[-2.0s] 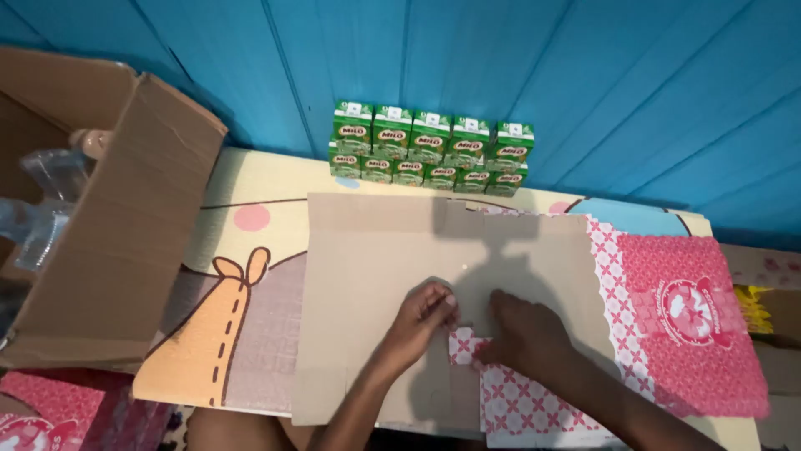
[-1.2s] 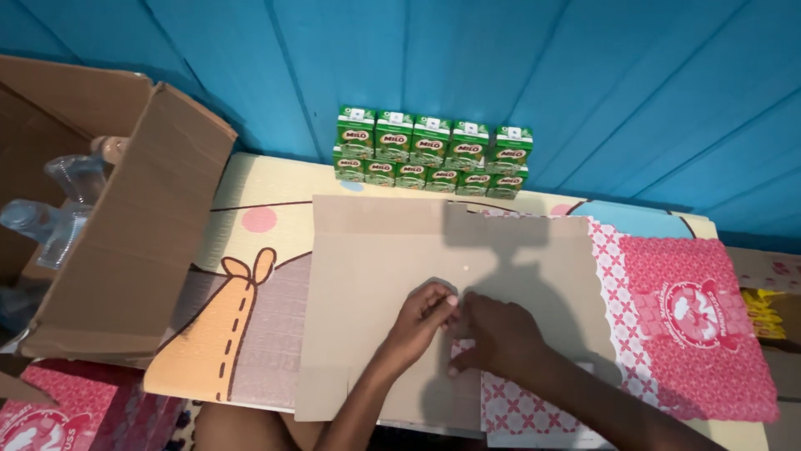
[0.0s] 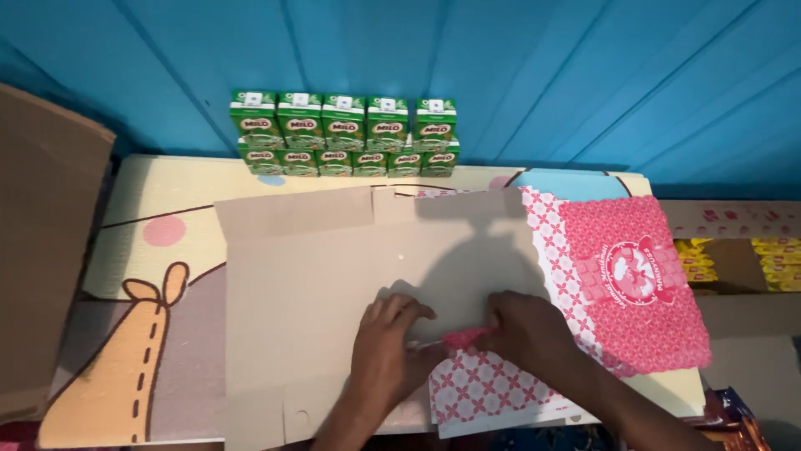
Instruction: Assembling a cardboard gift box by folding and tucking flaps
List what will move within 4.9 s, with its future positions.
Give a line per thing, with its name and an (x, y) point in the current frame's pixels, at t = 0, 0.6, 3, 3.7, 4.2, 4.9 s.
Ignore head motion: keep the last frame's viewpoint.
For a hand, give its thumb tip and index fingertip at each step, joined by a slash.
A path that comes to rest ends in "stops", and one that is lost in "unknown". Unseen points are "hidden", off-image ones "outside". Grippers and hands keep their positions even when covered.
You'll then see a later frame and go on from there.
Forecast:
flat cardboard gift box blank with pink patterned flap: (394, 313) (393, 306) (412, 314) (405, 307) (391, 321) (391, 321)
right hand: (480, 349)/(505, 333) (503, 345)/(525, 314) (430, 356)/(432, 345) (431, 388)/(427, 343) outside outside

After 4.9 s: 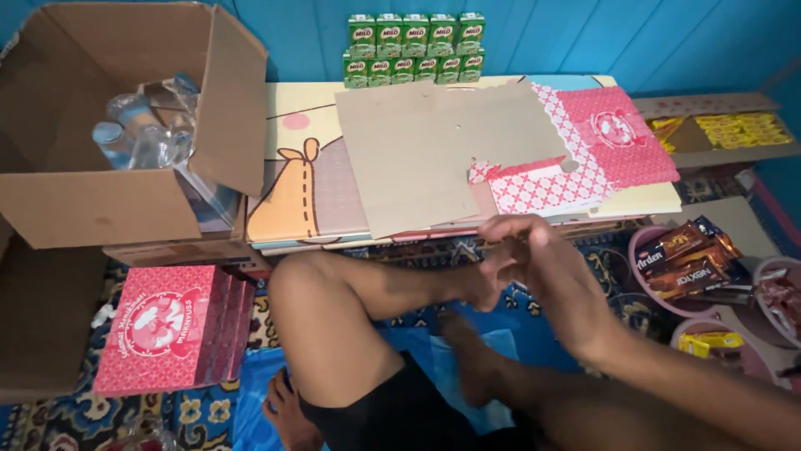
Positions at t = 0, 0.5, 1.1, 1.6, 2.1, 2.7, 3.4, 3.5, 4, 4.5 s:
left hand: (318, 391)/(292, 372) (297, 379)/(282, 374) (280, 357)/(270, 346) (429, 230)/(417, 201) (475, 193)/(467, 165) (469, 188)/(458, 164) (468, 189)/(458, 164) (469, 188)/(457, 166) (468, 185)/(460, 177) (460, 183)/(459, 172)
right hand: (540, 229)/(488, 231) (699, 80)/(667, 89) (510, 296)/(505, 291) (488, 201)/(480, 199) (477, 221)/(482, 195) (504, 209)/(515, 183) (532, 183)/(536, 172) (532, 180)/(540, 168) (508, 207)/(509, 187) (480, 216)/(481, 197)

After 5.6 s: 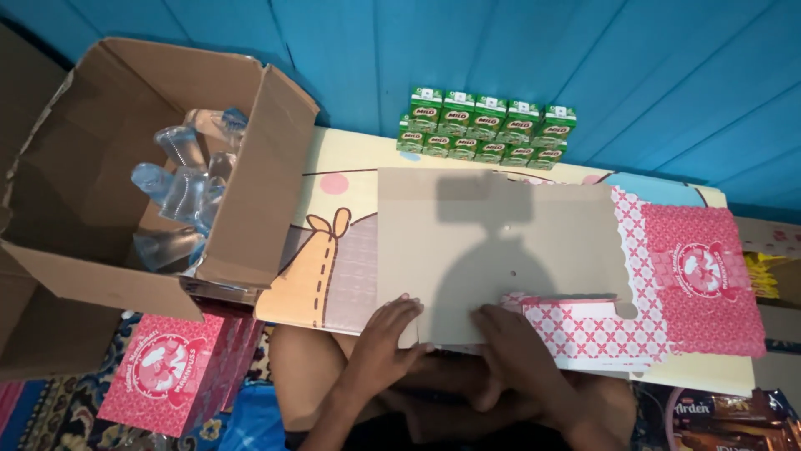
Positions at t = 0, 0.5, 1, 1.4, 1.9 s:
left hand: (430, 348)/(422, 308) (441, 354)/(433, 318) (436, 340)/(437, 308) (390, 317)/(385, 282) (388, 317)/(383, 282)
right hand: (485, 374)/(475, 314) (492, 348)/(482, 313) (476, 342)/(467, 311) (469, 342)/(457, 310) (438, 342)/(428, 311)

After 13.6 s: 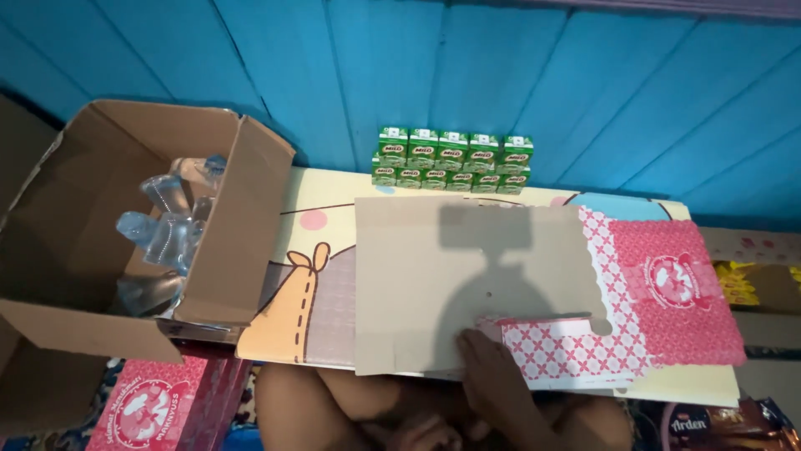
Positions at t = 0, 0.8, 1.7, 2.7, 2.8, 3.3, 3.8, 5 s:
right hand: (471, 374)/(459, 337) (453, 373)/(445, 338) (417, 376)/(411, 342) (412, 369)/(404, 339) (417, 372)/(409, 339) (440, 353)/(432, 348) (466, 353)/(460, 340) (441, 370)/(432, 342)

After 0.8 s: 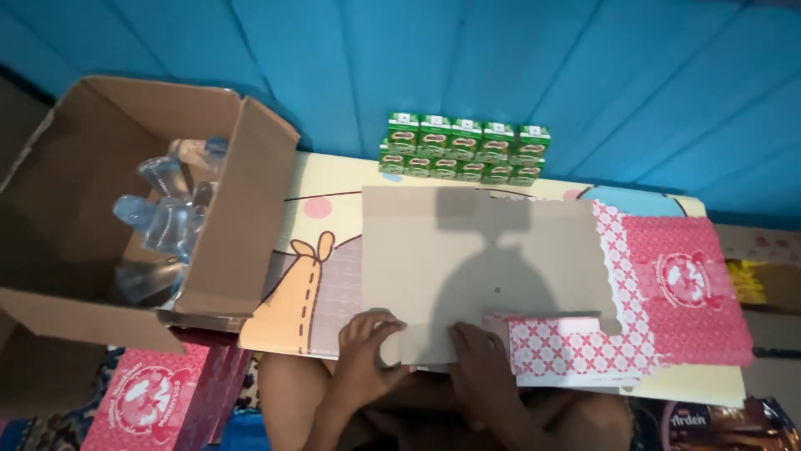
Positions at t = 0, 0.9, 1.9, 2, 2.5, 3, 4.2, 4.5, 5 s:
right hand: (459, 366)/(452, 331) (423, 369)/(418, 334) (418, 362)/(410, 331) (423, 364)/(415, 330) (447, 347)/(439, 340) (473, 346)/(467, 332) (447, 363)/(438, 334) (424, 340)/(424, 338) (408, 347)/(407, 332)

